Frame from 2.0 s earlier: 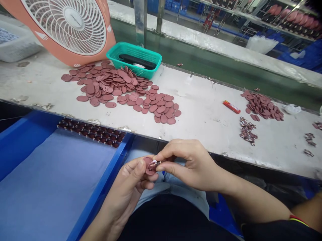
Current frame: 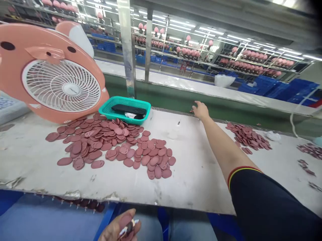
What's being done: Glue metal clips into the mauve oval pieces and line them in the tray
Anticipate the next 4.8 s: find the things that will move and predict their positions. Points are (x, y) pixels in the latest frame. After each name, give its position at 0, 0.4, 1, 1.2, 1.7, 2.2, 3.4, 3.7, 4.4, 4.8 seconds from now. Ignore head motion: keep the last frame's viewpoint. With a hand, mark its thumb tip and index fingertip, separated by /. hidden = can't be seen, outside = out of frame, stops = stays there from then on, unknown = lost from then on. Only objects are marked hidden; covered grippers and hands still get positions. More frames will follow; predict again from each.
mauve oval piece: hidden (119, 221) outside outside outside (94, 221) hidden hidden hidden hidden
small metal clip: hidden (120, 219) outside outside outside (98, 219) hidden hidden hidden hidden
small metal clip: (193, 110) (193, 123) (200, 166) stops
translucent glue bottle: (176, 133) (176, 133) (176, 133) (176, 133) (176, 133) (176, 133) (176, 133) (177, 131) outside outside
right hand: (192, 104)/(194, 101) (191, 122)/(191, 122) outside outside outside outside (183, 146)/(191, 129) (173, 134)/(175, 130) outside/(168, 236) outside/(166, 238)

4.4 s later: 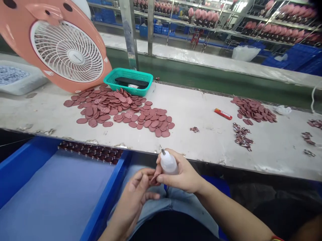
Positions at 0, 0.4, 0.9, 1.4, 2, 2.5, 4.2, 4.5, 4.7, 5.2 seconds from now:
translucent glue bottle: (169, 163) (167, 166) (173, 163) (207, 176) (188, 185) (191, 185) (181, 99) stops
mauve oval piece: (153, 179) (152, 177) (142, 173) (142, 173) (142, 175) (141, 175) hidden hidden hidden (144, 154)
small metal clip: (158, 79) (158, 79) (158, 79) (158, 79) (158, 79) (158, 79) (158, 79) (176, 77) (186, 75) (224, 71)
left hand: (151, 174)/(155, 172) (154, 179)/(151, 176) (142, 172)/(144, 165) (140, 178)/(143, 166) stops
right hand: (157, 180)/(159, 163) (152, 186)/(158, 167) (170, 172)/(171, 157) (212, 188)/(198, 163) (183, 196)/(177, 169) (185, 194)/(178, 169) (178, 95)/(178, 94) (214, 79)/(216, 78) (217, 82)/(221, 81) (220, 81)/(215, 83)

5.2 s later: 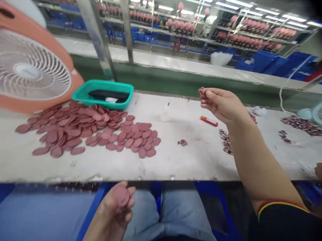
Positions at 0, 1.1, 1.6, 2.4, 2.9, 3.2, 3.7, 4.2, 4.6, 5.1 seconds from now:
mauve oval piece: (121, 196) (128, 231) (128, 230) outside outside (125, 238) (126, 231) (119, 232) (118, 231) (110, 206)
small metal clip: (203, 94) outside outside outside outside outside outside outside outside outside
left hand: (117, 200)/(123, 187) outside/(128, 234) (112, 240)/(127, 234) outside outside outside outside/(128, 233) outside/(115, 232) outside/(113, 233) outside/(94, 233)
right hand: (202, 93)/(198, 95) outside outside outside outside outside outside outside/(104, 240) outside (106, 233)/(94, 232)

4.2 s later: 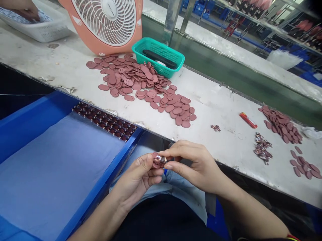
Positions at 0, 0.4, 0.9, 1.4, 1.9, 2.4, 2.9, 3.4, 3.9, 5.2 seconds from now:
translucent glue bottle: (215, 94) (215, 94) (215, 94) (215, 94) (215, 94) (215, 94) (215, 94) (217, 93) (247, 105) (247, 173)
mauve oval piece: (156, 161) (155, 160) (150, 144) (100, 136) (62, 115) (67, 112) (72, 112) stops
small metal clip: (160, 160) (159, 161) (145, 151) (96, 137) hidden hidden hidden hidden hidden hidden
left hand: (155, 158)/(158, 158) (155, 158)/(157, 158) (144, 154)/(140, 153) (93, 131)/(96, 134) (68, 113)/(63, 113) (68, 109)/(63, 110) (156, 131)/(159, 122) (190, 119)/(189, 106) (173, 141)/(180, 131) (166, 158)/(169, 146)
right hand: (165, 165)/(158, 156) (161, 164)/(157, 162) (153, 155)/(150, 149) (128, 164)/(121, 162) (155, 152)/(148, 150) (179, 144)/(173, 139) (209, 98)/(220, 88) (209, 94)/(208, 95) (234, 107)/(225, 104) (260, 186)/(229, 159)

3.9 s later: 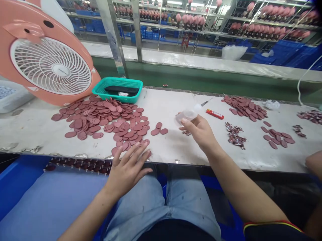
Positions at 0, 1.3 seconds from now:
translucent glue bottle: (187, 116) (192, 183)
left hand: (149, 164)/(151, 152) (128, 192)/(137, 175)
right hand: (182, 119)/(179, 115) (204, 193)/(187, 170)

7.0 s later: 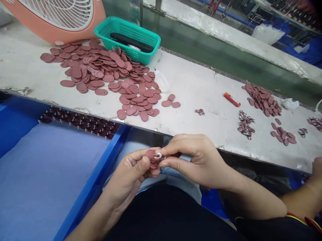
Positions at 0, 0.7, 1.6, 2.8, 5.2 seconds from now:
mauve oval piece: (152, 159) (150, 161) (146, 166) (134, 140) hidden
small metal clip: (157, 158) (156, 165) (153, 179) (138, 145) hidden
left hand: (150, 155)/(159, 154) (150, 163)/(159, 156) (148, 176)/(153, 160) (119, 151)/(140, 145) (97, 129)/(86, 118)
right hand: (159, 163)/(152, 160) (158, 169)/(153, 165) (160, 178)/(152, 173) (142, 148)/(135, 144) (189, 55)/(193, 52)

